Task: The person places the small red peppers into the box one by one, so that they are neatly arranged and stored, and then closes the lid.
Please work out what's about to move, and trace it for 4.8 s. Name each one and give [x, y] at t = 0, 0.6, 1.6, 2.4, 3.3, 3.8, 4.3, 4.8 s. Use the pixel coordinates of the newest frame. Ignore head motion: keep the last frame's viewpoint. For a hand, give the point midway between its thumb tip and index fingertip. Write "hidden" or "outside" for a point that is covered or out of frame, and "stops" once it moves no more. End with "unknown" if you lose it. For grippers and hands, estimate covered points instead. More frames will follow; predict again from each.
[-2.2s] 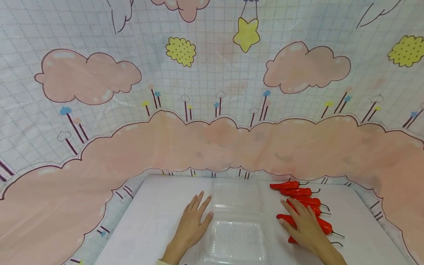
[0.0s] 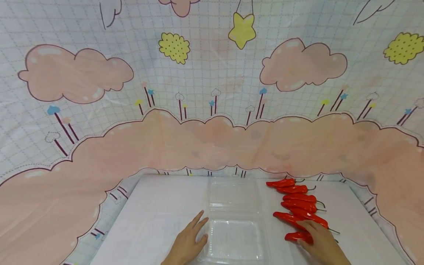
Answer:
red chili pepper: [300, 238] [302, 237] [299, 234] [287, 224] [271, 221] [261, 220] [251, 224] [243, 229]
right hand: [291, 235] [296, 238] [292, 238] [280, 225] [262, 221] [252, 221] [243, 223] [235, 229]

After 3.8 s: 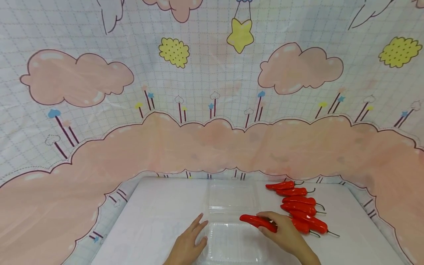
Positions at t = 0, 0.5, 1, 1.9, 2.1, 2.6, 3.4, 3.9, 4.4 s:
red chili pepper: [260, 222] [250, 226] [242, 231] [231, 242] [230, 246] [227, 247] [226, 253] [230, 248] [231, 248]
right hand: [251, 223] [242, 225] [234, 231] [224, 244] [224, 246] [221, 248] [221, 253] [227, 243] [238, 236]

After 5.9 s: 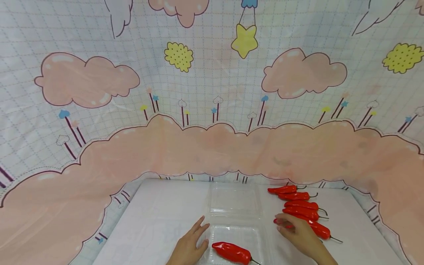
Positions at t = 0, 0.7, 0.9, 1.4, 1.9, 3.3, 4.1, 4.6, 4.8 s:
right hand: [270, 224] [281, 226] [283, 225] [287, 224] [288, 225] [285, 231] [285, 229] [286, 226] [285, 224]

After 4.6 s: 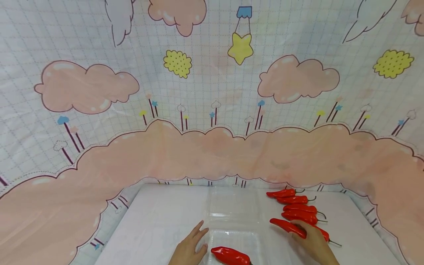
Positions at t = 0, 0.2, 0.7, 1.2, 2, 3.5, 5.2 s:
red chili pepper: [290, 227] [288, 225] [284, 222] [278, 224] [264, 228] [242, 236] [235, 234]
right hand: [285, 229] [283, 226] [279, 224] [272, 225] [257, 229] [236, 237] [230, 237]

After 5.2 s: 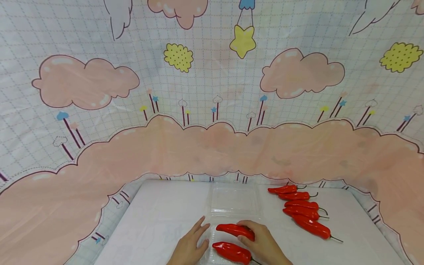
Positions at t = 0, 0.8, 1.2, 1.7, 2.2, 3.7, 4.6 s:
red chili pepper: [237, 230] [233, 234] [231, 237] [231, 240] [231, 239] stops
right hand: [231, 233] [227, 236] [227, 238] [227, 240] [226, 240] [239, 218] [256, 215]

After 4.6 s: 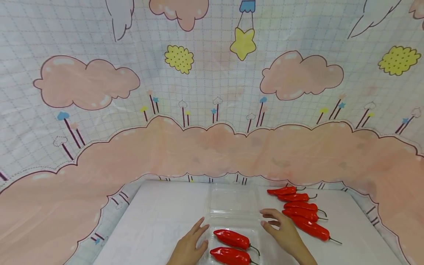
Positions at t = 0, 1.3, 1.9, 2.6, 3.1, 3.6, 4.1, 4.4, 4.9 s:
right hand: [255, 217] [276, 212] [285, 213] [296, 215] [302, 217] [306, 218] [304, 220] [303, 222] [302, 225]

